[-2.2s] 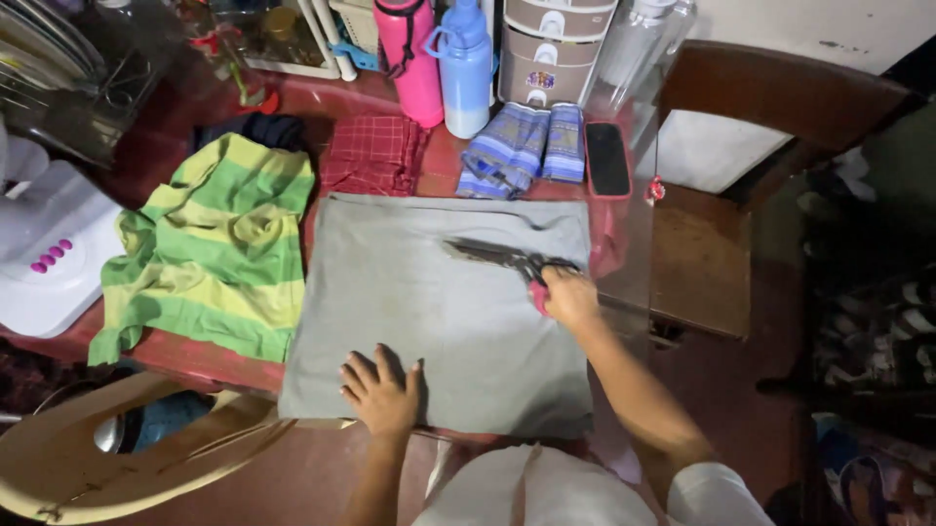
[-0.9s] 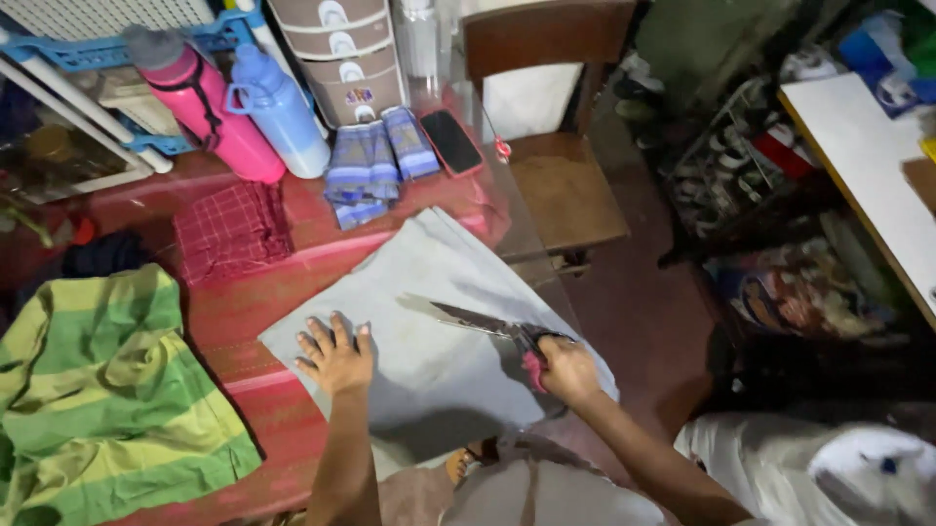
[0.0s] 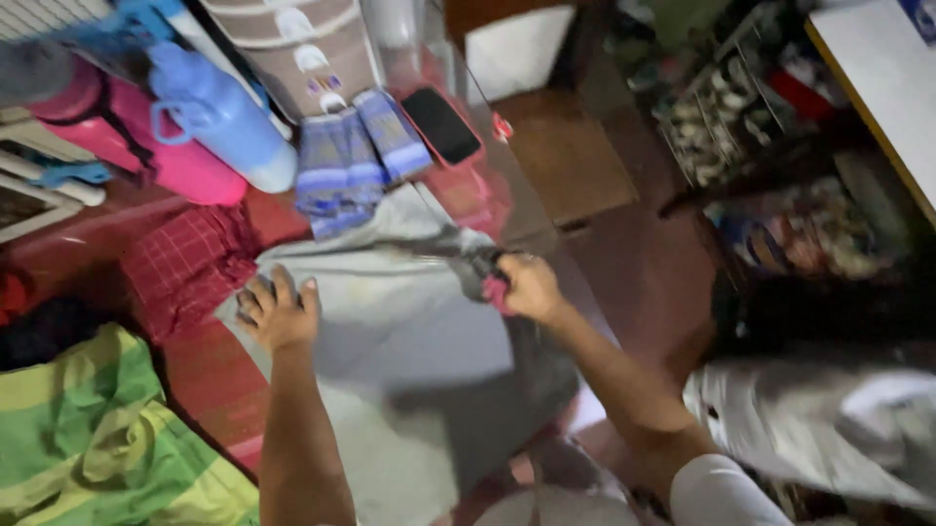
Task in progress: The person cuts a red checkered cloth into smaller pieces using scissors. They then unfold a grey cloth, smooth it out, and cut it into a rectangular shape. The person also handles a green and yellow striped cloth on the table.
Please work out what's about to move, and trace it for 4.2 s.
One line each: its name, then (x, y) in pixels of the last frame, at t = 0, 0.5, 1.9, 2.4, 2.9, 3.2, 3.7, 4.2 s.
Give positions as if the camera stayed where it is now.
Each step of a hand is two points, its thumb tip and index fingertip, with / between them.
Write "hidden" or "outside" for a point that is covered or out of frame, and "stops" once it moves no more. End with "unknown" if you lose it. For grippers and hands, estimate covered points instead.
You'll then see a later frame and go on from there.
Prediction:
pink-handled scissors: (468, 262) (602, 353) (655, 448) (661, 472) (652, 469) (648, 465) (627, 446) (628, 445)
grey cloth: (402, 358) (410, 353) (428, 374) (419, 369) stops
left hand: (312, 284)/(277, 269) (530, 412)/(512, 372) (616, 424)/(596, 380) (576, 412)/(577, 407) (583, 414)/(578, 409) (578, 413)/(577, 406) (584, 418)/(591, 412) (587, 417)/(588, 414)
right hand: (493, 290)/(503, 280) (619, 388)/(628, 386) (671, 491)/(683, 487) (678, 512)/(689, 509) (680, 513)/(674, 500) (674, 507)/(671, 496) (642, 485)/(647, 479) (638, 479)/(650, 477)

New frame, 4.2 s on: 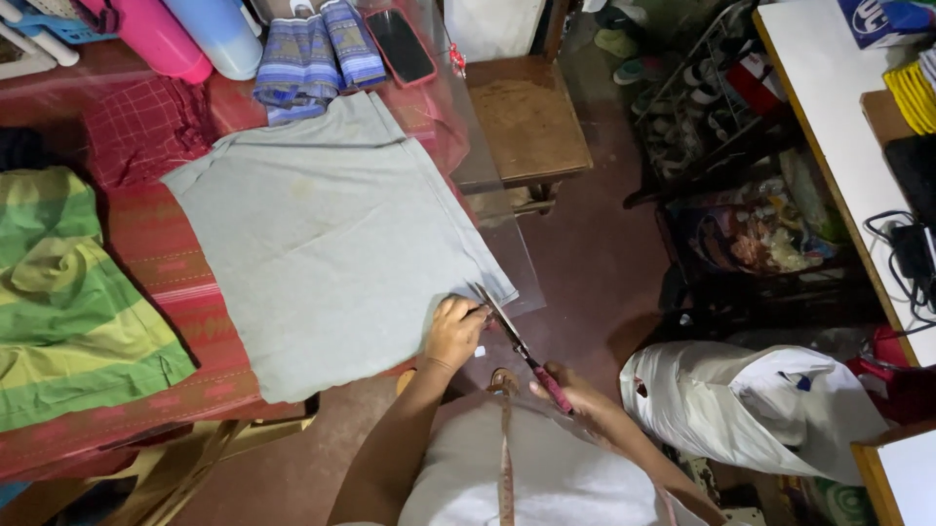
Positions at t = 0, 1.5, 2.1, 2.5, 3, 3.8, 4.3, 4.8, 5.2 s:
pink-handled scissors: (524, 352) (528, 370) (534, 381) (534, 378) (534, 379) (527, 374) (526, 372) (545, 370) (546, 371)
left hand: (485, 315)/(487, 312) (429, 309)/(423, 296) (492, 324)/(485, 310) (490, 325)/(484, 308) (487, 325)/(486, 311) (487, 324)/(486, 317) (477, 314)/(466, 282) (441, 346)/(455, 303) (454, 354)/(463, 313)
right hand: (525, 379)/(540, 384) (538, 409)/(545, 406) (541, 415)/(538, 411) (539, 411)/(542, 409) (540, 413)/(547, 415) (533, 403)/(536, 404) (535, 401)/(541, 406) (551, 392)/(559, 403) (548, 390)/(560, 403)

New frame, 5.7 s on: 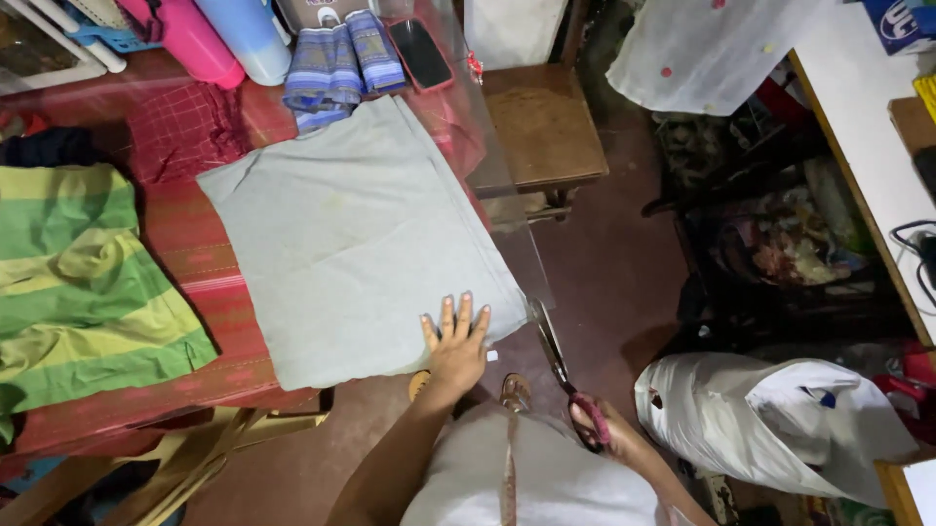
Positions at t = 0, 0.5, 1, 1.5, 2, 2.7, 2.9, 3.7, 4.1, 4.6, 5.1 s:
pink-handled scissors: (565, 381) (564, 388) (558, 385) (553, 388) (547, 387) (534, 378) (535, 377) (533, 372) (528, 365) (515, 346) (512, 337)
left hand: (486, 344)/(488, 306) (493, 325)/(498, 310) (494, 327)/(496, 319) (499, 326)/(504, 320) (497, 326)/(500, 319) (501, 337)/(507, 332) (501, 337)/(506, 333) (504, 333)/(506, 334) (477, 312)/(464, 280) (480, 313)/(461, 281) (468, 311)/(451, 272)
right hand: (568, 405)/(581, 417) (568, 417)/(581, 429) (562, 418)/(573, 424) (564, 425)/(572, 431) (559, 423)/(563, 424) (535, 407)/(540, 411) (535, 405)/(545, 410) (533, 402)/(547, 412) (529, 381)/(537, 397) (509, 373)/(523, 385) (508, 355)/(520, 371)

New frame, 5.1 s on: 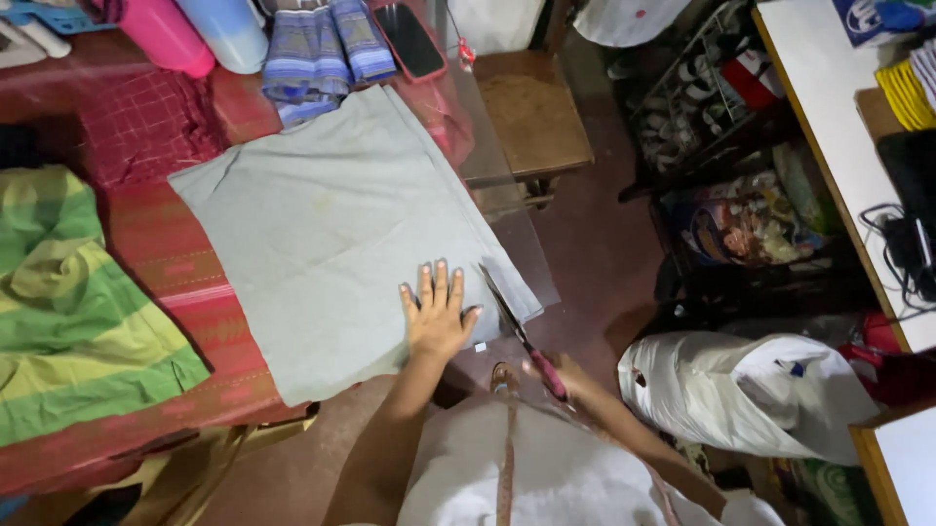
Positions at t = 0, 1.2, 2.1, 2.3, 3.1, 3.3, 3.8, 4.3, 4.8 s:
pink-handled scissors: (522, 336) (500, 299) (492, 289) (482, 273) (484, 278) (487, 285) (505, 312) (506, 324) (509, 323)
grey cloth: (351, 245) (352, 250) (352, 247) (354, 247) (356, 246) (362, 251) (361, 265) (365, 281) (354, 272)
left hand: (479, 313)/(459, 273) (478, 315)/(458, 272) (454, 295)/(440, 254) (454, 295)/(441, 254) (421, 296)/(400, 256) (429, 312)/(407, 271) (437, 341)/(415, 306) (274, 215)/(255, 191) (296, 206)/(283, 193)
right hand: (521, 355)/(531, 369) (503, 317)/(509, 333) (489, 308)/(499, 307) (471, 290)/(487, 293) (478, 298)/(492, 301) (480, 306)/(493, 310) (508, 342)/(512, 347) (522, 351)/(530, 364) (520, 355)/(528, 355)

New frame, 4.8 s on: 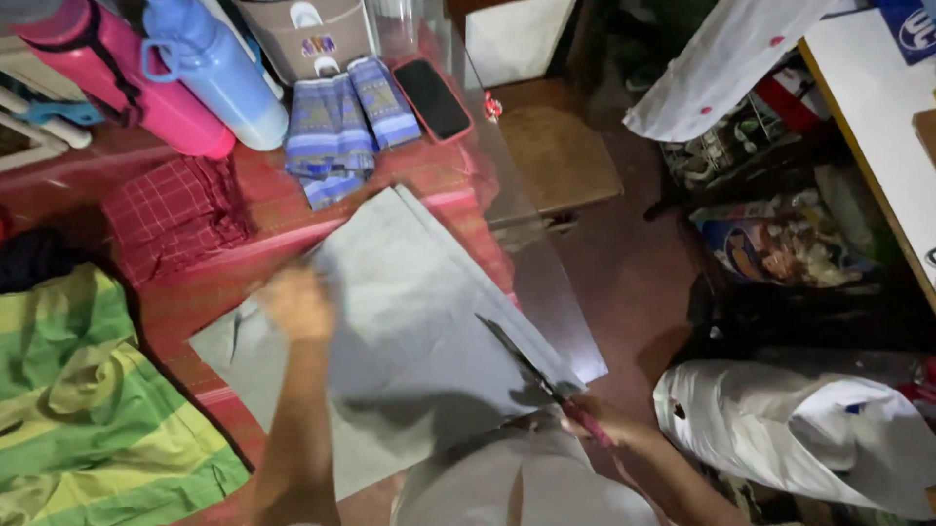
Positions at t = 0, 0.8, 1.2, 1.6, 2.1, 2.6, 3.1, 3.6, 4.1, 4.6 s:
pink-handled scissors: (544, 384) (503, 344) (502, 345) (488, 330) (482, 325) (476, 314) (462, 299) (459, 298) (441, 276) (444, 276)
left hand: (322, 280)/(308, 269) (397, 256)/(380, 228) (395, 250)/(380, 221) (392, 241)/(380, 213) (388, 238)/(377, 211) (384, 234)/(374, 207) (382, 234)/(371, 207) stops
right hand: (559, 421)/(567, 420) (506, 377)/(522, 381) (506, 374)/(519, 387) (489, 360)/(511, 370) (483, 354)/(504, 362) (480, 343)/(498, 352) (460, 326)/(479, 331) (459, 326)/(481, 335) (432, 299)/(456, 308) (442, 303)/(467, 311)

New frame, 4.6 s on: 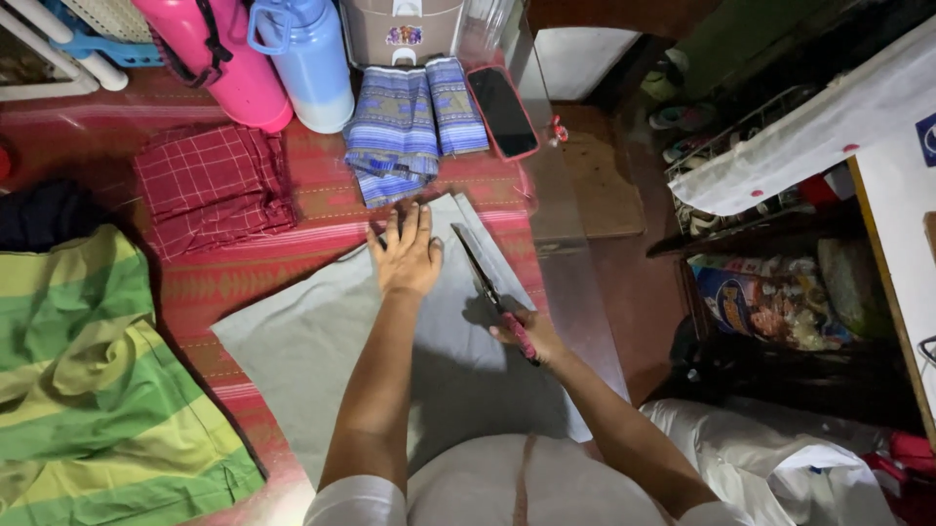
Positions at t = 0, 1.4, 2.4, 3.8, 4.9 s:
pink-handled scissors: (493, 295) (478, 268) (467, 248) (504, 358) (505, 355)
narrow grey fabric strip: hidden (475, 237) (472, 220) (290, 297) (115, 387)
left hand: (436, 242)/(425, 209) (441, 189)/(444, 189) (442, 179)/(436, 172) (223, 305)/(219, 304) (433, 375)/(401, 343)
right hand: (489, 324)/(510, 334) (484, 288)/(489, 304) (462, 264)/(476, 283) (506, 389)/(511, 365) (525, 385)/(530, 383)

